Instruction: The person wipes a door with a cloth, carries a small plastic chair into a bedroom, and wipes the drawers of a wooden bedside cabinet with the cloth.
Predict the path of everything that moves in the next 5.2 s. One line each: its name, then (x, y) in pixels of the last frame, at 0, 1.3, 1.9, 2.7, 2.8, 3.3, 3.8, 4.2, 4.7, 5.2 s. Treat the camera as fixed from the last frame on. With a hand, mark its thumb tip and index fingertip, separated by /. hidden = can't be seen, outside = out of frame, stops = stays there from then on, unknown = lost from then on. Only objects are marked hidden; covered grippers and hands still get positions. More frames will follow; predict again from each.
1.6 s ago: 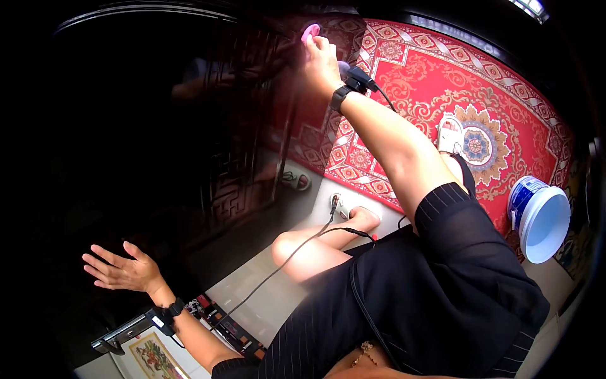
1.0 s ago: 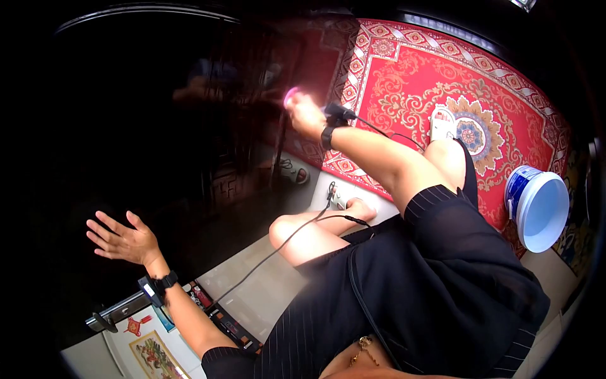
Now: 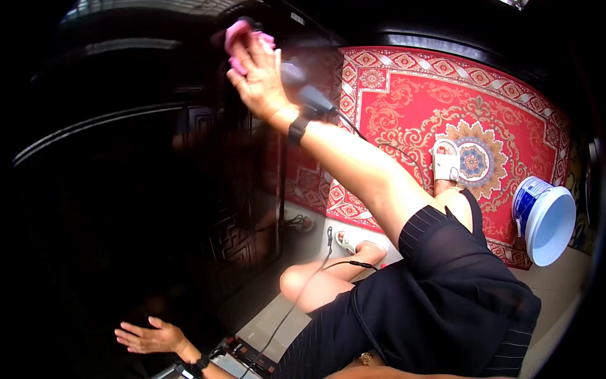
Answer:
grey and pink cleaning cloth: (246, 45) (312, 221) (302, 111) (326, 140) (314, 126) (293, 216) (328, 142) (303, 234) (287, 142) (266, 156)
right hand: (227, 76)/(233, 43) (306, 207)/(303, 213) (301, 124)/(299, 109) (324, 142)/(318, 139) (317, 125)/(313, 118) (293, 227)/(299, 206) (329, 146)/(322, 148) (303, 217)/(304, 218) (281, 155)/(294, 138) (266, 162)/(263, 144)

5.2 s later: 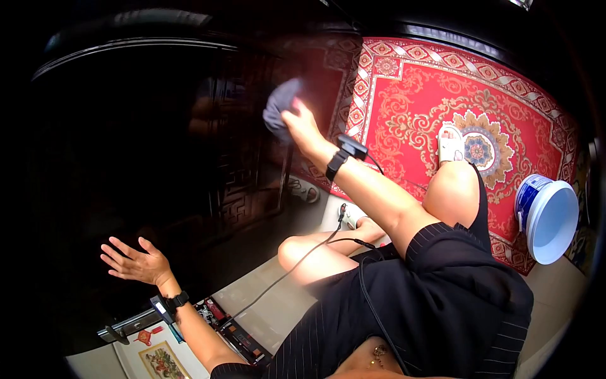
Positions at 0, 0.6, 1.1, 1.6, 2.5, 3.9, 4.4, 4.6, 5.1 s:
grey and pink cleaning cloth: (283, 108) (304, 40) (318, 10) (344, 43) (338, 124) (263, 239) (184, 281) (140, 247) (265, 206)
left hand: (137, 236)/(111, 236) (138, 234)/(110, 234) (137, 233)/(109, 232) (137, 232)/(110, 232) (141, 233)/(115, 233) (238, 283)/(229, 259) (193, 278)/(163, 284) (163, 239)/(126, 246) (272, 209)/(278, 196)
right hand: (282, 112)/(281, 99) (302, 57)/(298, 37) (313, 28)/(311, 8) (334, 56)/(339, 43) (337, 124)/(336, 124) (263, 243)/(259, 227) (263, 210)/(265, 200) (247, 184)/(247, 177) (276, 159)/(275, 159)

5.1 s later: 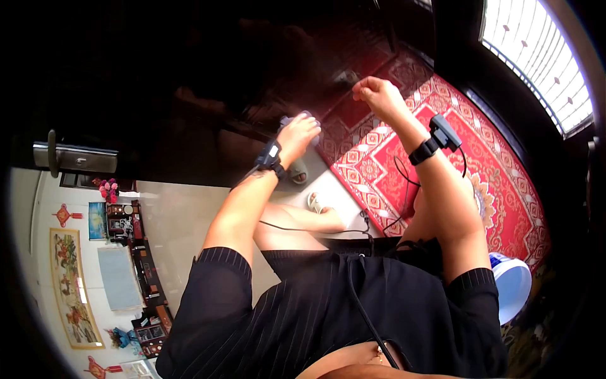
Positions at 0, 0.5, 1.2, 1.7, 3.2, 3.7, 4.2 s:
grey and pink cleaning cloth: (302, 126) (304, 112) (337, 128) (372, 106) (306, 159) (278, 186) (256, 101)
left hand: (306, 133)/(320, 125) (304, 118)/(319, 106) (338, 135)/(352, 130) (374, 117)/(380, 110) (307, 169)/(311, 165) (279, 191)/(284, 191) (251, 119)/(273, 95)
right hand: (361, 89)/(355, 90) (373, 78)/(364, 79) (405, 62)/(395, 63) (421, 67)/(415, 69) (396, 74)/(388, 78) (357, 78)/(352, 79) (322, 98)/(314, 85)

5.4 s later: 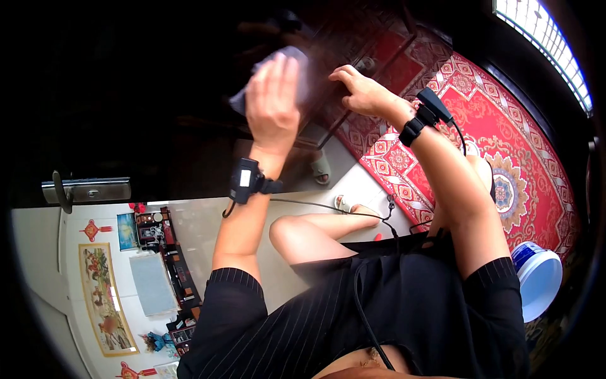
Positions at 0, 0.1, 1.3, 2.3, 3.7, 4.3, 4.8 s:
grey and pink cleaning cloth: (275, 78) (256, 70) (124, 84) (302, 101) (314, 175) (347, 192) (360, 162)
left hand: (278, 94)/(293, 61) (262, 87)/(271, 55) (133, 89)/(109, 72) (307, 111)/(322, 98) (323, 184)/(324, 180) (341, 187)/(345, 184) (352, 156)/(356, 152)
right hand: (348, 99)/(333, 77) (347, 100)/(332, 78) (343, 104)/(330, 78) (354, 110)/(342, 84) (388, 103)/(386, 90) (363, 103)/(364, 100) (374, 97)/(370, 85)

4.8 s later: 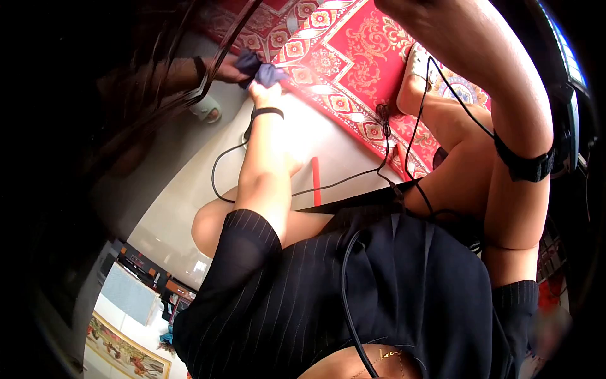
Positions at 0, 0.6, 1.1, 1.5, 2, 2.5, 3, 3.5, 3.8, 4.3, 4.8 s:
grey and pink cleaning cloth: (269, 76) (239, 112) (238, 114) (236, 116) (234, 118) (241, 118) (230, 123) (159, 196) (107, 281) (156, 193) (213, 132)
left hand: (256, 70)/(261, 63) (232, 117)/(232, 108) unknown
right hand: outside (339, 17)/outside unknown

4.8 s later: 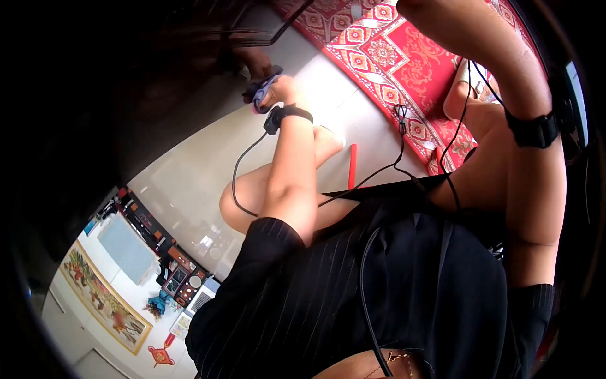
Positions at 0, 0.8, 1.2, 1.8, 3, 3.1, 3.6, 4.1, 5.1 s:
grey and pink cleaning cloth: (262, 93) (386, 34) (358, 70) (362, 38) outside outside outside outside hidden
left hand: (278, 81)/(267, 94) (379, 36)/(385, 31) (351, 67)/(356, 62) (368, 34)/(375, 26) (239, 133)/(218, 83) (194, 172)/(142, 140) (171, 149)/(105, 138) (168, 89)/(120, 62) (144, 79)/(123, 52)
right hand: (426, 8)/outside outside (507, 11)/outside outside outside outside outside outside (266, 66)/(282, 47)

